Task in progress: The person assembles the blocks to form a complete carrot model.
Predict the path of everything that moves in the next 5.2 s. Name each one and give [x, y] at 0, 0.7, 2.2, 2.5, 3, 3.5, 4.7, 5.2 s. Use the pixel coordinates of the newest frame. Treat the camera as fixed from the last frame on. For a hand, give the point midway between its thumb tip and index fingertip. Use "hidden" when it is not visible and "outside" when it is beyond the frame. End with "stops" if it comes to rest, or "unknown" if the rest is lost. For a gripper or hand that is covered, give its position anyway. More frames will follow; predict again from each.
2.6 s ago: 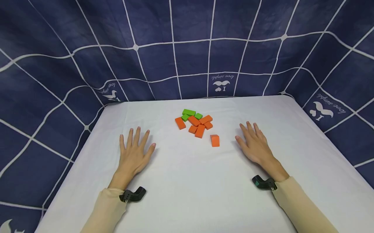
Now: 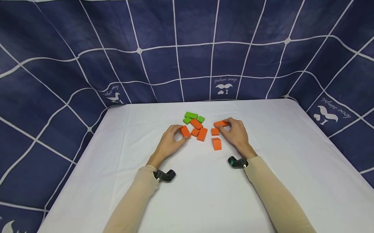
orange slanted block: [185, 132] [185, 144] [186, 145] [185, 145] [186, 145] [186, 145] hidden [186, 145]
orange rectangular block: [221, 124] [225, 123] [197, 148] [193, 144] stops
left hand: [183, 133] [182, 146] stops
right hand: [220, 124] [224, 122] [194, 150] [191, 146] [191, 148] [191, 146] [200, 135] [202, 133]

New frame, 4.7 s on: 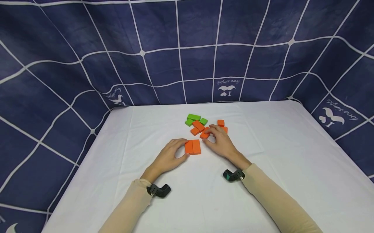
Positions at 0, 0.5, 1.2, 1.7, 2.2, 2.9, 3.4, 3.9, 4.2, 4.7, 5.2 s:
orange slanted block: [205, 133] [205, 134] [204, 139] [203, 142] stops
right hand: [203, 137] [204, 135] [202, 140] [201, 143] [201, 144] stops

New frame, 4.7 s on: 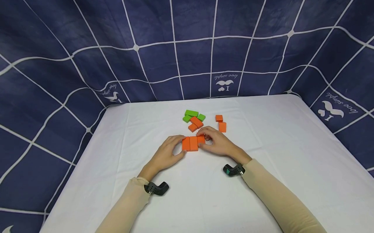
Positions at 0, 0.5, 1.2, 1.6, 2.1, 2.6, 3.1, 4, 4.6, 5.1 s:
small orange block: [192, 128] [192, 128] [192, 128] [192, 128] [192, 128] [196, 130] [204, 130] [200, 137] [197, 144] [196, 145]
right hand: [196, 142] [196, 142] [196, 145] [196, 144] [194, 137] [195, 130] [202, 131] [197, 138] [195, 145] [194, 146]

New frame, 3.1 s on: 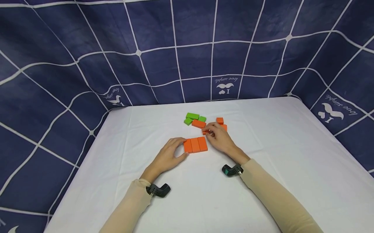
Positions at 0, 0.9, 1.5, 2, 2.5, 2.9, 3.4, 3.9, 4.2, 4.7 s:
small orange block: [205, 132] [201, 139] [198, 146] [197, 147] [197, 148] [197, 147] [196, 146] stops
right hand: [203, 133] [198, 140] [196, 146] [195, 148] [195, 148] [195, 147] [194, 147] [194, 144] stops

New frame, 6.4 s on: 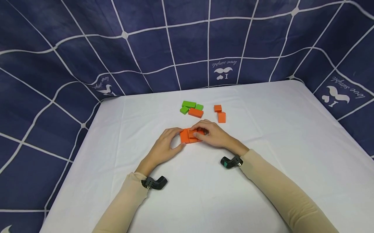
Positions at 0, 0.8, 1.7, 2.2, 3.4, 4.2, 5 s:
small orange block: [192, 134] [193, 136] [190, 148] stops
small orange block: [217, 108] [217, 108] [217, 108] [217, 108] [217, 109] [212, 113] [202, 129]
right hand: [190, 133] [190, 136] [188, 151] [188, 149] [216, 111] [212, 113] [201, 130]

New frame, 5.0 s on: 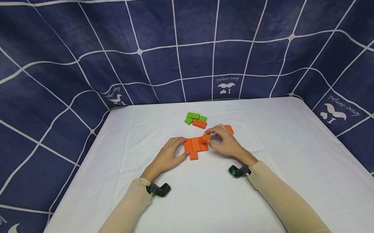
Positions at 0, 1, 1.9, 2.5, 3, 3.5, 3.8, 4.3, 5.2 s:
small orange block: [206, 138] [201, 155] stops
right hand: [205, 139] [200, 157] [199, 154] [211, 137] [214, 135] [213, 139] [211, 142] stops

